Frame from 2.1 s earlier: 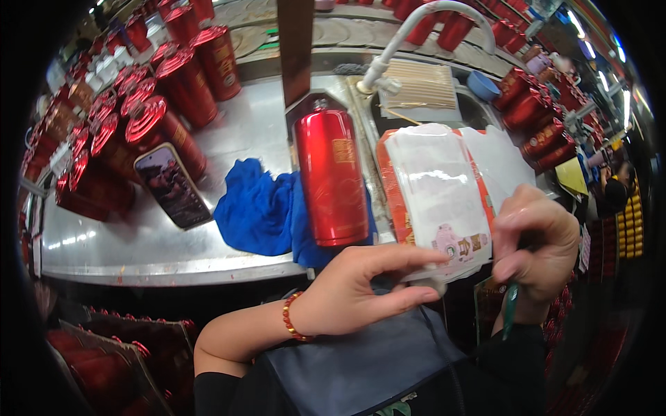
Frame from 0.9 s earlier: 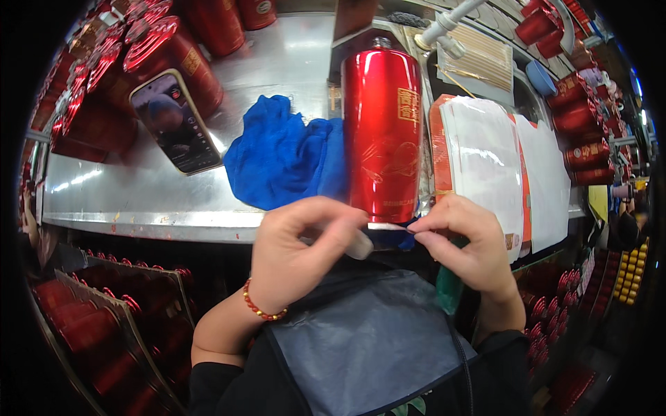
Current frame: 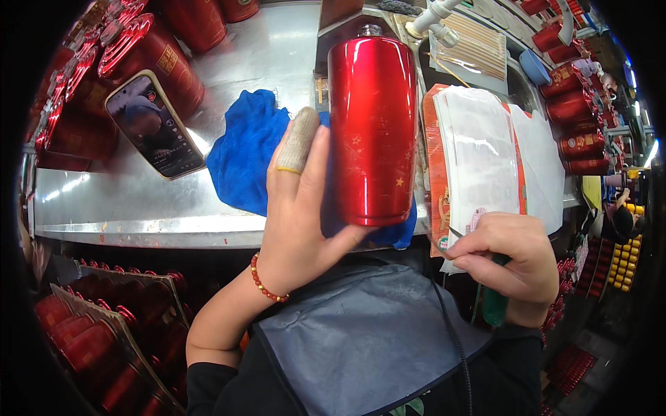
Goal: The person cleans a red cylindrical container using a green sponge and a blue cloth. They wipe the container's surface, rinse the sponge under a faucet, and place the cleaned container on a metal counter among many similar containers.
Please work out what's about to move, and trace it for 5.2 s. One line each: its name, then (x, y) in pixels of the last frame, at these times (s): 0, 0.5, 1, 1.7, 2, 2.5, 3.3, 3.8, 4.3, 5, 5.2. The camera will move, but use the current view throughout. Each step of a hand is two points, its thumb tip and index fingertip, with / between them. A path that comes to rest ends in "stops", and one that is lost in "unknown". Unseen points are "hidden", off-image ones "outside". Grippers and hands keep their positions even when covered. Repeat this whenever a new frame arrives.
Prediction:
thin gold decal strip: (445, 243) (394, 229) (394, 221) (399, 220) (395, 222) (392, 224) (388, 223) (378, 224) (384, 225) (371, 227) (378, 228)
green plastic scraper: (494, 304) (460, 280) (457, 267) (456, 265) (451, 265) (451, 260) (448, 262) (457, 264) (452, 260) (445, 264) (444, 265)
left hand: (366, 216)/(326, 125) (365, 231)/(350, 227) (367, 220)/(339, 208) (374, 222)/(331, 180) (364, 218)/(328, 181) (377, 265)/(394, 257) (383, 209)/(377, 142) (375, 230)/(332, 134) (375, 226)/(328, 135) (364, 238)/(327, 162) (357, 260)/(362, 238)
right hand: (458, 263)/(457, 255) (417, 232)/(413, 231) (418, 218)/(426, 220) (417, 215)/(424, 219) (410, 215)/(420, 217) (411, 214)/(418, 214) (407, 214)/(415, 218) (415, 220)/(424, 224) (412, 216)/(419, 220) (403, 223)/(413, 224) (400, 224)/(414, 225)

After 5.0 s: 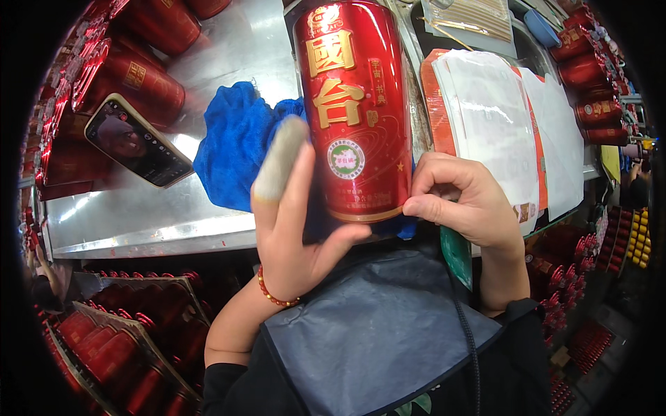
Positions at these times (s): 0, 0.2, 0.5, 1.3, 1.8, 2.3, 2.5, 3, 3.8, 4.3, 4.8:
thin gold decal strip: (370, 217) (379, 217) (382, 216) (388, 215) (384, 214) (369, 217) (380, 215) (374, 217) (374, 217) (370, 216) (362, 218)
green plastic scraper: (456, 254) (454, 255) (458, 256) (455, 250) (459, 250) (456, 249) (456, 248) (458, 252) (449, 257) (444, 259) (441, 258)
left hand: (365, 229)/(311, 152) (360, 252)/(361, 230) (376, 223)/(394, 198) (356, 249)/(373, 237) (376, 205)/(368, 135) (363, 224)/(304, 137) (365, 216)/(304, 132) (381, 217)/(332, 121) (357, 215)/(300, 124) (358, 213)/(300, 124) (347, 250)/(349, 230)
right hand: (407, 210)/(420, 209) (405, 211)/(420, 211) (408, 207)/(421, 209) (410, 202)/(419, 205) (414, 201)/(423, 202) (408, 199)/(420, 201) (410, 198)/(421, 202) (410, 204)/(419, 206) (397, 206)/(398, 129) (390, 215)/(394, 129) (388, 214)/(395, 129)

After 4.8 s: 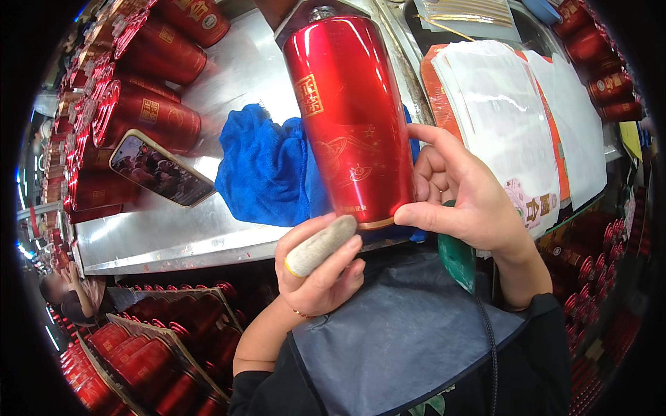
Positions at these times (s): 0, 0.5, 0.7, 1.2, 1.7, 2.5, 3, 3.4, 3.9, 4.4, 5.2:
thin gold decal strip: (375, 224) (388, 209) (404, 204) (378, 217) (381, 217) (385, 217) (400, 209) (381, 214) stops
green plastic scraper: (456, 259) (463, 127) (445, 107) (432, 139) (429, 141) (445, 108) (444, 105) stops
left hand: (364, 255)/(361, 236) (377, 241)/(394, 234) (383, 244)/(393, 225) (361, 214)/(299, 141) (363, 215)/(299, 139) (350, 246)/(360, 232) (363, 247)/(385, 237) (358, 215)/(303, 147) (369, 215)/(304, 142) (363, 217)/(303, 141) (370, 220)/(306, 143)
right hand: (399, 218)/(401, 133) (380, 79)/(370, 74) (357, 75)/(349, 80) (321, 94)/(348, 64) (321, 95)/(347, 64) (353, 63)/(358, 70) (351, 59)/(359, 64) (354, 52)/(357, 67) (348, 57)/(355, 70) stops

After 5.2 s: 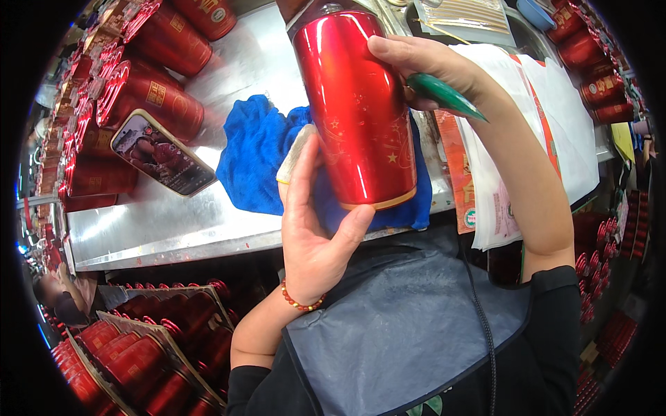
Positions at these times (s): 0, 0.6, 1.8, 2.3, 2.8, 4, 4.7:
green plastic scraper: (445, 96) (447, 96) (452, 106) (433, 118) (453, 93) (451, 106) (439, 96)
left hand: (373, 208)/(311, 132) (380, 213)/(315, 133) (363, 235)/(374, 220) (358, 236)/(371, 221) (360, 239)/(372, 221) stops
right hand: (359, 49)/(357, 67) (365, 47)/(361, 66) (352, 83)/(363, 59) (337, 77)/(360, 44) (357, 71)/(354, 64) (358, 66)/(361, 56) (350, 76)/(345, 71)

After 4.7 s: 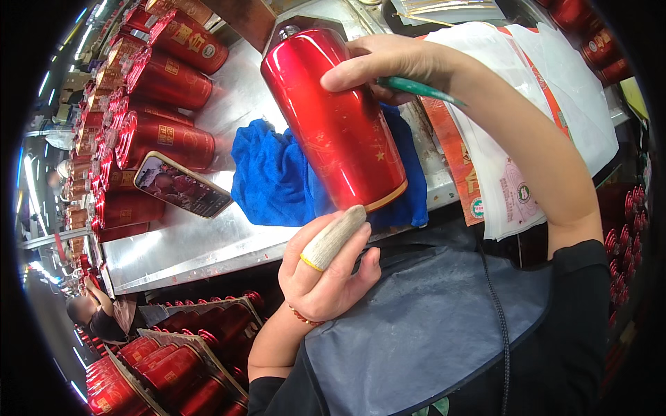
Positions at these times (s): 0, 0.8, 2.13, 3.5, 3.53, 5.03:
green plastic scraper: (418, 89) (423, 97) (429, 96) (435, 102) (432, 85) (432, 114)
left hand: (366, 244)/(367, 226) (369, 208)/(306, 148) (376, 236)/(316, 186) (371, 237)/(375, 224) (370, 238)/(374, 224) (370, 242)/(380, 228)
right hand: (317, 94)/(328, 84) (320, 93)/(328, 81) (325, 86)/(336, 79) (321, 95)/(338, 59) stops

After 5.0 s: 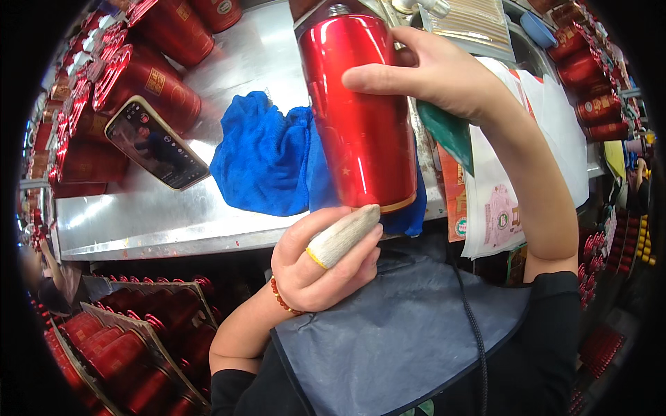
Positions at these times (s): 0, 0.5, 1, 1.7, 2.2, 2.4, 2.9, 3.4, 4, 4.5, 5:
red bottle with gold lettering: (360, 112) (354, 112) (356, 110) (357, 111) (371, 112) (377, 112) (377, 105) (372, 108) (375, 94) (364, 101) (371, 113)
thin gold decal strip: (391, 206) (391, 204) (381, 203) (384, 206) (386, 208) (392, 202) (387, 195) (378, 197) (376, 191) (374, 186) (385, 204)
green plastic scraper: (447, 132) (423, 132) (470, 116) (432, 131) (459, 94) (458, 100) (467, 95) (467, 99) (470, 111) (458, 101) (451, 102)
left hand: (359, 244)/(378, 231) (366, 242)/(377, 226) (376, 198)/(373, 137) (370, 236)/(392, 227) (379, 215)/(353, 161) (378, 239)/(392, 227) (396, 240)/(408, 224) (400, 244)/(403, 225) (395, 222)/(414, 191) (352, 187)/(321, 140) (364, 201)/(355, 165)
right hand: (349, 88)/(363, 57) (325, 88)/(361, 55) (397, 51)/(387, 55) (339, 78)/(359, 54) (391, 27)/(372, 63) (416, 46)/(369, 60) (423, 47)/(386, 62) (400, 50)/(384, 56) (414, 48)/(411, 78) (407, 25)/(375, 64) (401, 26)/(371, 59)

